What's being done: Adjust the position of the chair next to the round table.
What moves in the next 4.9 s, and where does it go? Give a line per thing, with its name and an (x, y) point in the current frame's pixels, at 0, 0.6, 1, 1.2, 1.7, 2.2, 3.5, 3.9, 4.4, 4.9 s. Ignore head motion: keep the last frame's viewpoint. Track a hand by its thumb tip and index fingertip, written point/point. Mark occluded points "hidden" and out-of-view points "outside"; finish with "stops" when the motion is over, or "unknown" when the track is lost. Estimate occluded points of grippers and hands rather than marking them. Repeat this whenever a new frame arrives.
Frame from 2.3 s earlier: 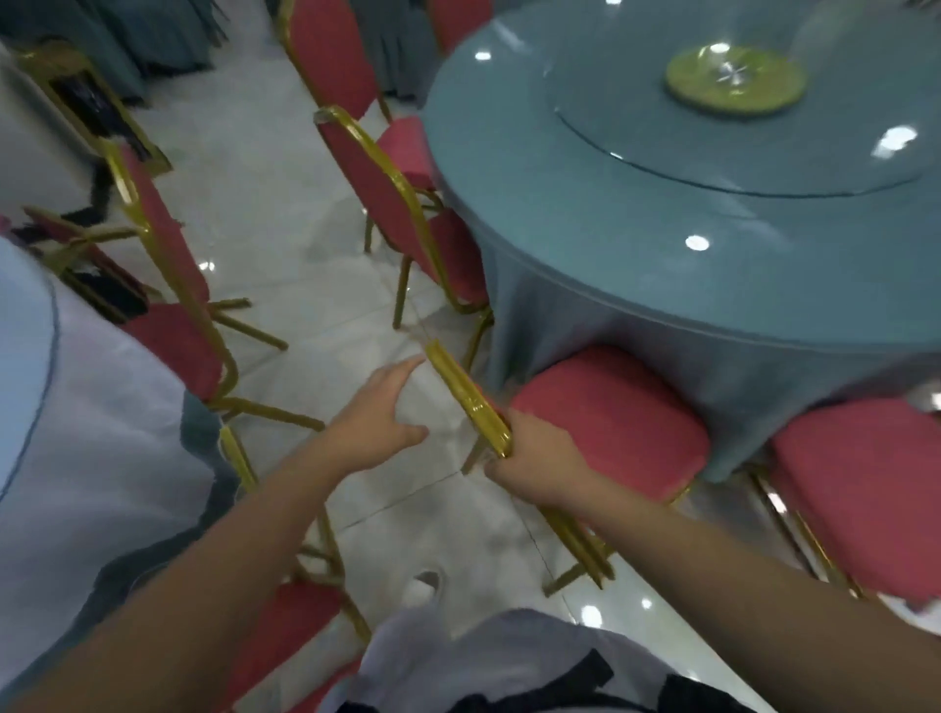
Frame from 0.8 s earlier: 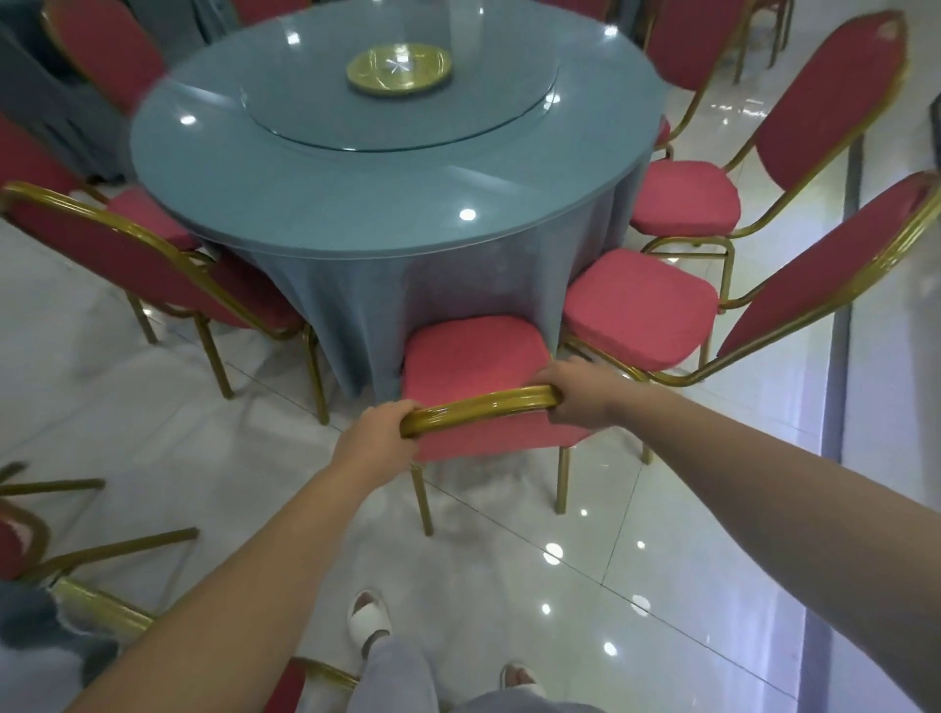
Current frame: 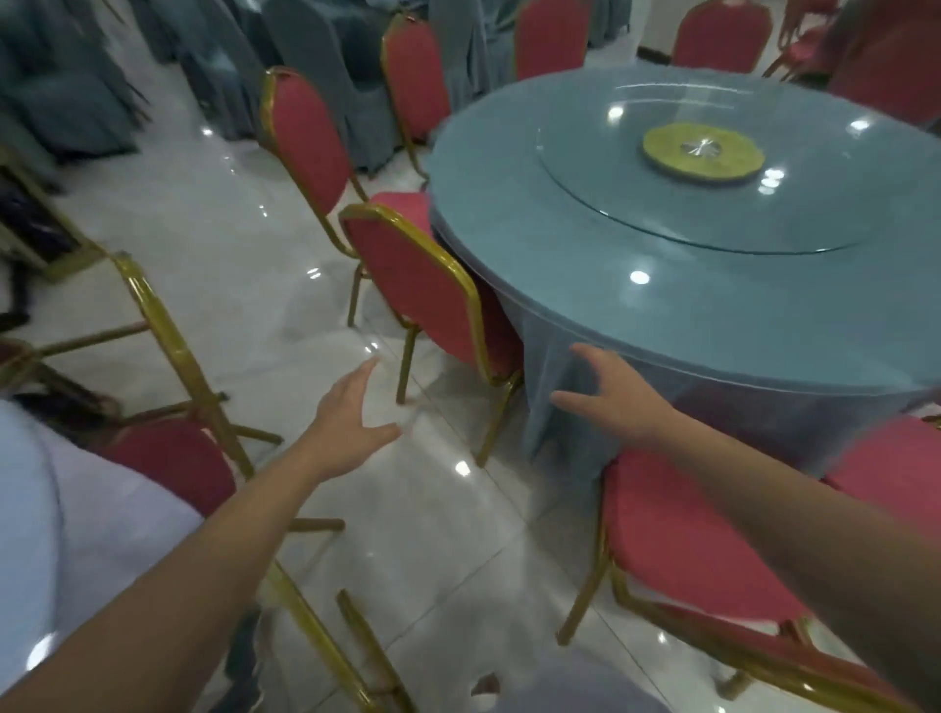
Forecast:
red chair with gold frame: (434, 294) (434, 294) (434, 294) (433, 300) (429, 298) (413, 377) (402, 435) (379, 466) (443, 490) (483, 489)
left hand: (403, 424)/(374, 357) (360, 242)/(347, 190) (340, 222)/(375, 198) (339, 224)/(378, 226) (333, 226)/(370, 233) (296, 271)/(336, 287) (266, 292)/(303, 318) (223, 311)/(258, 339) (270, 351)/(320, 366) (315, 348)/(366, 364)
right hand: (550, 395)/(569, 344) (414, 225)/(432, 212) (410, 186)/(420, 210) (419, 203)/(427, 230) (391, 224)/(374, 233) (340, 290)/(357, 304) (281, 315)/(289, 330) (229, 344)/(235, 359) (314, 376)/(325, 392) (376, 387)/(391, 410)

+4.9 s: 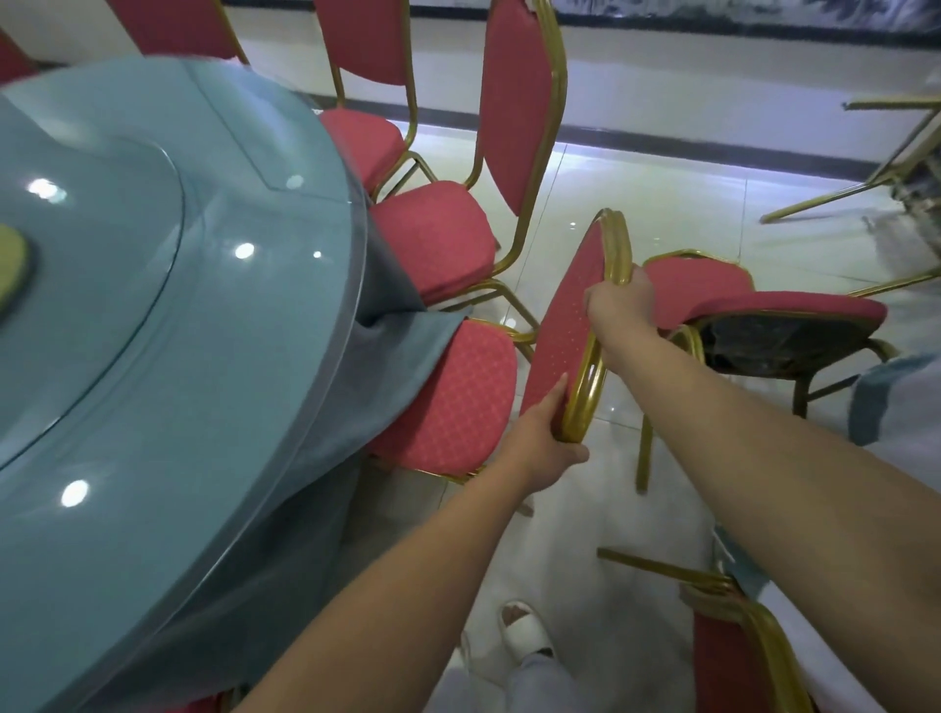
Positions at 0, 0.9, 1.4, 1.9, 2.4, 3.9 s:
red chair with gold frame: (500, 390) (496, 350) stops
red chair with gold frame: outside outside outside outside outside (316, 609)
left hand: (588, 451)/(561, 372) outside outside outside outside outside
right hand: (594, 297)/(603, 269) outside/(309, 687) outside outside outside outside

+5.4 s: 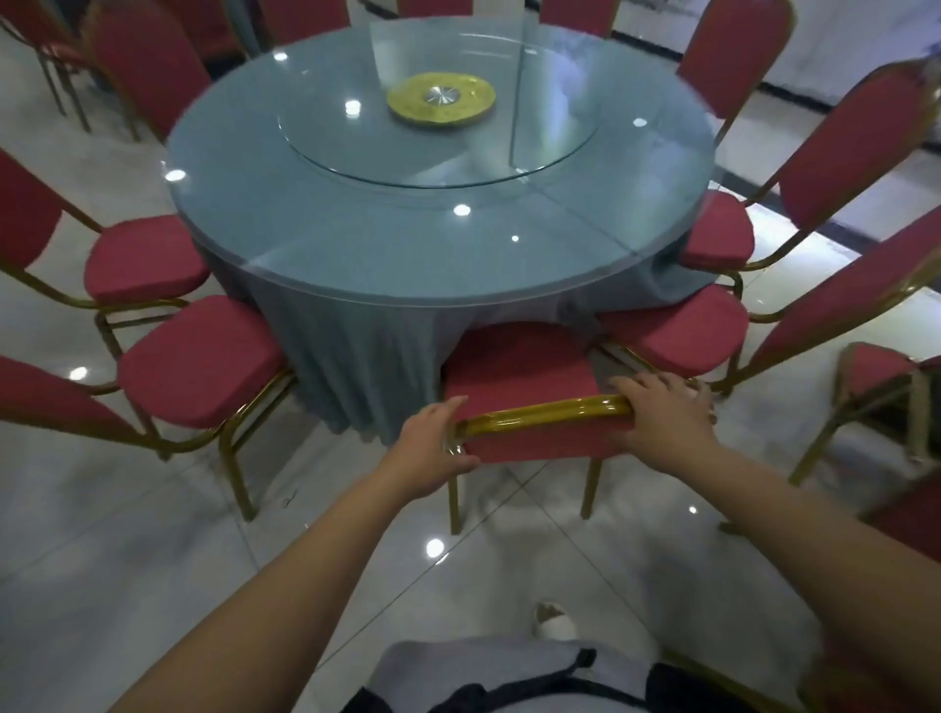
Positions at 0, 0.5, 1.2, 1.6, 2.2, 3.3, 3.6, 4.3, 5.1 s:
red chair with gold frame: (169, 375) (169, 375) (169, 375) (169, 375) (174, 360) (209, 433) (247, 416) (284, 360) (256, 357)
left hand: (480, 459)/(463, 393) (510, 443)/(512, 436) (251, 469)/(213, 421) outside outside outside outside (27, 331)/(28, 324) outside
right hand: (601, 437)/(609, 385) (663, 423)/(660, 428) (333, 465)/(342, 391) (70, 479)/(91, 417) outside outside outside (95, 381)/(86, 375) outside

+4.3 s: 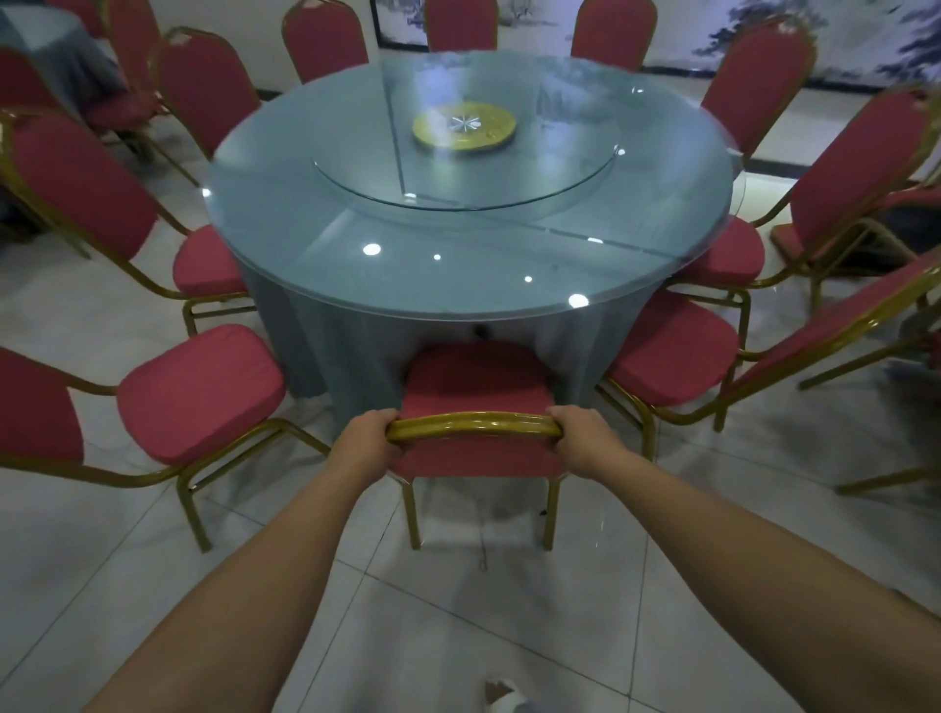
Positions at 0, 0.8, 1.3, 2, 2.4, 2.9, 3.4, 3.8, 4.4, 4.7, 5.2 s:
red chair with gold frame: (478, 409) (452, 421) stops
red chair with gold frame: (165, 400) (165, 400) (165, 400) (148, 388) (179, 395) (221, 400) (269, 363) (284, 364) (275, 373) stops
left hand: (399, 452)/(407, 440) (26, 511)/(10, 458) outside outside outside outside (18, 307)/(9, 296) (37, 304)/(37, 297) outside outside outside
right hand: (560, 445)/(548, 444) (103, 476)/(139, 421) outside outside outside outside (38, 360)/(26, 356) (71, 356)/(74, 354) outside outside outside/(8, 149)

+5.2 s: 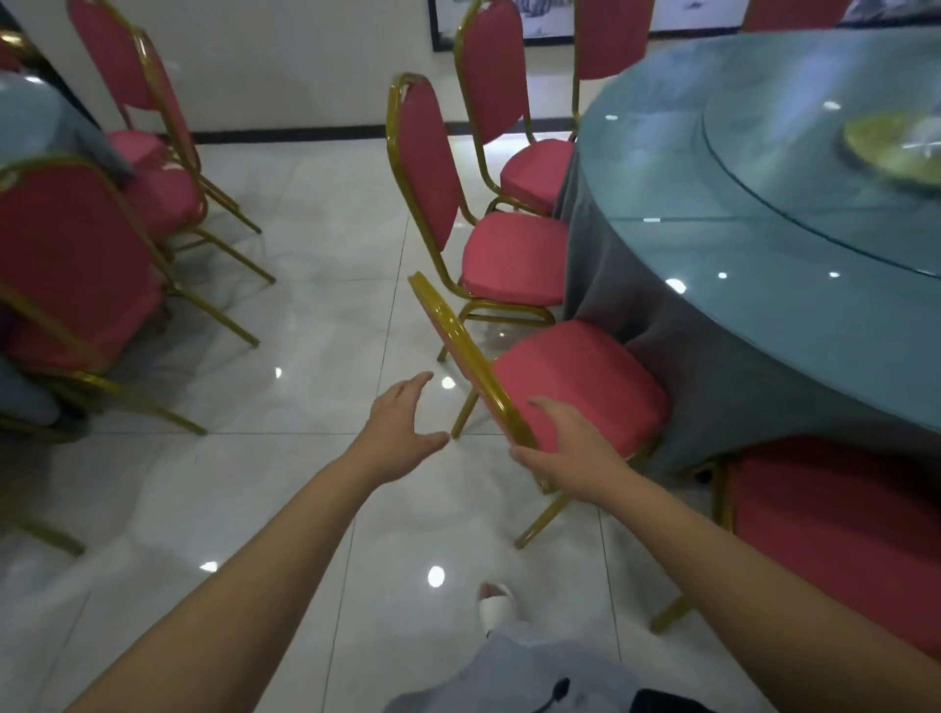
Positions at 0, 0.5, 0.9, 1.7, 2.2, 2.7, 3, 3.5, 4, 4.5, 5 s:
red chair with gold frame: (547, 385) (545, 377) (554, 386) (591, 364) (581, 369) stops
red chair with gold frame: (482, 223) (482, 223) (482, 223) (482, 223) (482, 223) (482, 223) (481, 210) (490, 222) (487, 224) (523, 224) (511, 242)
left hand: (448, 430)/(426, 369) (418, 326)/(437, 268) (430, 309)/(454, 286) (479, 281)/(515, 237) (382, 174)/(394, 136) (368, 117)/(386, 78) (398, 110)/(426, 77) (416, 98)/(419, 102) (411, 94)/(412, 101) (450, 90)/(447, 94) (432, 107)/(435, 116)
right hand: (509, 449)/(527, 397) (460, 374)/(476, 367) (466, 379)/(474, 385) (485, 278)/(529, 288) (394, 163)/(435, 171) (360, 119)/(403, 113) (380, 126)/(400, 124) (394, 131)/(409, 120) (392, 131)/(400, 132) (436, 131)/(439, 127) (425, 143)/(427, 147)

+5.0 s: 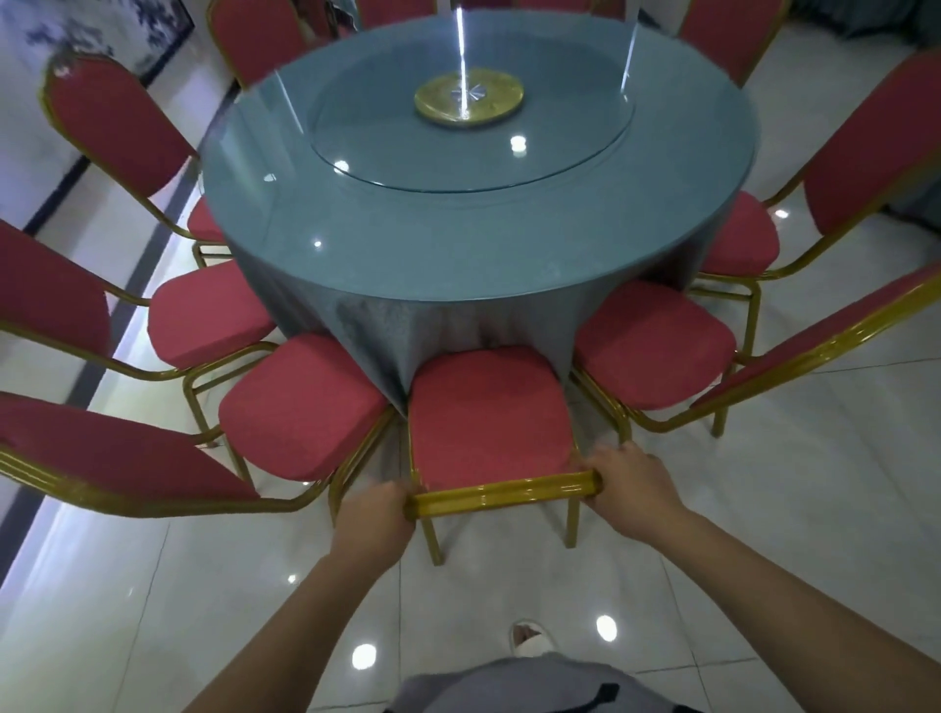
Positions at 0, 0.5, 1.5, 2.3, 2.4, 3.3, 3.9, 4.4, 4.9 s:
red chair with gold frame: (691, 350) (691, 350) (690, 340) (719, 359) (720, 359) (701, 344) stops
red chair with gold frame: (493, 434) (495, 435) (499, 431) (526, 451) (526, 449) (479, 424) (479, 424) (479, 424) hidden
left hand: (406, 505)/(418, 501) (425, 523)/(440, 504) (576, 484)/(573, 478) (641, 522)/(642, 510) (642, 521)/(642, 507) (777, 504)/(755, 446) outside outside outside
right hand: (576, 480)/(568, 482) (592, 492)/(577, 486) (853, 338)/(834, 338) outside outside (863, 451)/(844, 422) outside outside outside

